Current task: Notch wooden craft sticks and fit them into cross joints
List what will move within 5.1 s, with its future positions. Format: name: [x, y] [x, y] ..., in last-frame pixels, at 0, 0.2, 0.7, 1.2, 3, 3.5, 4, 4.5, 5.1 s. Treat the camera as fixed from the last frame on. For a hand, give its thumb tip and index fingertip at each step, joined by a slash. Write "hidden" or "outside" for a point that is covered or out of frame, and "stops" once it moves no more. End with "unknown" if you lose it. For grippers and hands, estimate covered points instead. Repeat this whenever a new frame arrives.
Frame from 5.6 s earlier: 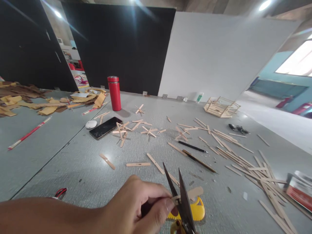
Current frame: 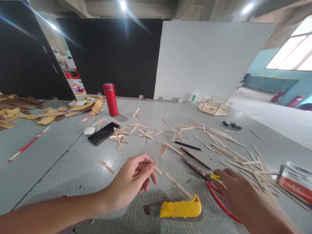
notched wooden craft stick: hidden hidden [137, 169] [175, 153] hidden [168, 180] [164, 181] [159, 172] [157, 169]
notched wooden craft stick: [158, 158] [153, 151] [133, 139] [156, 159] [170, 178] [168, 179] [167, 179] [159, 171] [157, 169]
notched wooden craft stick: [178, 185] [178, 185] [178, 185] [178, 185] hidden hidden hidden [171, 180] [177, 186]
left hand: [156, 161]/[153, 173] [155, 158]/[153, 166] [138, 144]/[135, 151] [155, 161]/[154, 172] [172, 186]/[165, 195] [174, 191]/[167, 198] [170, 190]/[157, 169] [164, 180]/[158, 172] [164, 177]/[155, 166]

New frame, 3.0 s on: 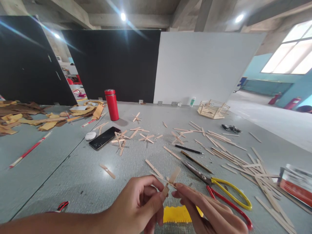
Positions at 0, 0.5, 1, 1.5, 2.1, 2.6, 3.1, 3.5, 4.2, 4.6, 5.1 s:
notched wooden craft stick: hidden [169, 184] [165, 185] [159, 176] [158, 173] [162, 177] [166, 181] [174, 196] [178, 207] [179, 206] [181, 213]
notched wooden craft stick: [170, 182] [169, 183] [168, 183] [159, 175] [158, 173] [160, 177] [161, 181] [167, 188] [171, 193] [171, 192] [174, 197]
notched wooden craft stick: hidden hidden hidden [172, 184] [178, 190] [175, 177] [179, 184] [170, 193] [169, 201] [168, 198] [173, 205]
left hand: [173, 189]/[166, 199] [174, 194]/[168, 202] [171, 193]/[158, 173] [165, 183]/[159, 177] [164, 180]/[156, 170] [164, 184]/[154, 178] [166, 187]/[157, 180] [172, 202]/[160, 190] [173, 215]/[165, 200] [177, 222]/[170, 202] [176, 218]/[172, 203]

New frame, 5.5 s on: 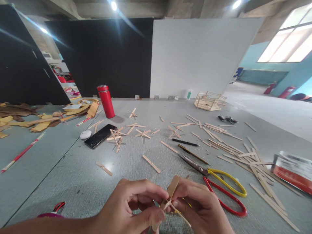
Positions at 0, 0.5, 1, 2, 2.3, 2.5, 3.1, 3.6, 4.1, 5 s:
notched wooden craft stick: [178, 212] [175, 219] [168, 213] [177, 213] [178, 211] [177, 211] [173, 200] [161, 182] [160, 177] [166, 173]
notched wooden craft stick: [171, 193] [173, 203] [175, 208] [172, 193] [171, 192] [170, 192] [170, 189] [165, 180] [166, 179] [159, 176]
notched wooden craft stick: [167, 205] [170, 220] [172, 224] [166, 206] [163, 199] [163, 200] [163, 188] [163, 184] [163, 188] [165, 180]
left hand: [172, 216]/[169, 201] outside/[163, 207] outside/[168, 215] [172, 224]/[169, 202] [173, 219]/[170, 200] [173, 226]/[169, 199] [170, 201]/[160, 187] [161, 190]/[162, 187] [159, 183]/[163, 183] [167, 190]/[161, 190]
right hand: [170, 198]/[168, 213] [175, 210]/[171, 222] [177, 214]/[174, 227] [167, 198]/[167, 211] [167, 195]/[167, 207] [168, 197]/[167, 206] [166, 194]/[165, 201] [171, 198]/[170, 203] [173, 196]/[175, 194] [168, 179]/[165, 191]

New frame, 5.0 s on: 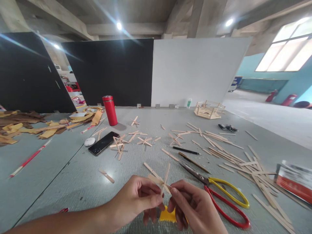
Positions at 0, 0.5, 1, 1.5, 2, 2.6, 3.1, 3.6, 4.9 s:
notched wooden craft stick: [166, 179] [164, 180] [165, 186] [162, 191] [162, 200] [162, 202] [159, 220] [162, 204] [168, 190]
notched wooden craft stick: [159, 183] [158, 183] [158, 179] [162, 192] [159, 198] [160, 199] [167, 223] [159, 200] [161, 182]
notched wooden craft stick: [165, 187] [165, 187] [165, 184] [158, 189] [168, 202] [167, 206] [163, 212] [168, 201] [169, 183]
left hand: [166, 197]/[161, 198] [167, 199]/[164, 200] [153, 180]/[153, 170] [159, 184]/[154, 200] [162, 190]/[153, 210] [162, 189]/[152, 207] [163, 195]/[150, 211] [161, 191]/[152, 208] [146, 168]/[154, 185]
right hand: [168, 185]/[166, 199] [167, 186]/[164, 199] [169, 185]/[167, 199] [166, 191]/[165, 190] [168, 204]/[163, 207] [170, 206]/[161, 209] [168, 207]/[161, 216] [169, 201]/[164, 209] [175, 185]/[179, 195]

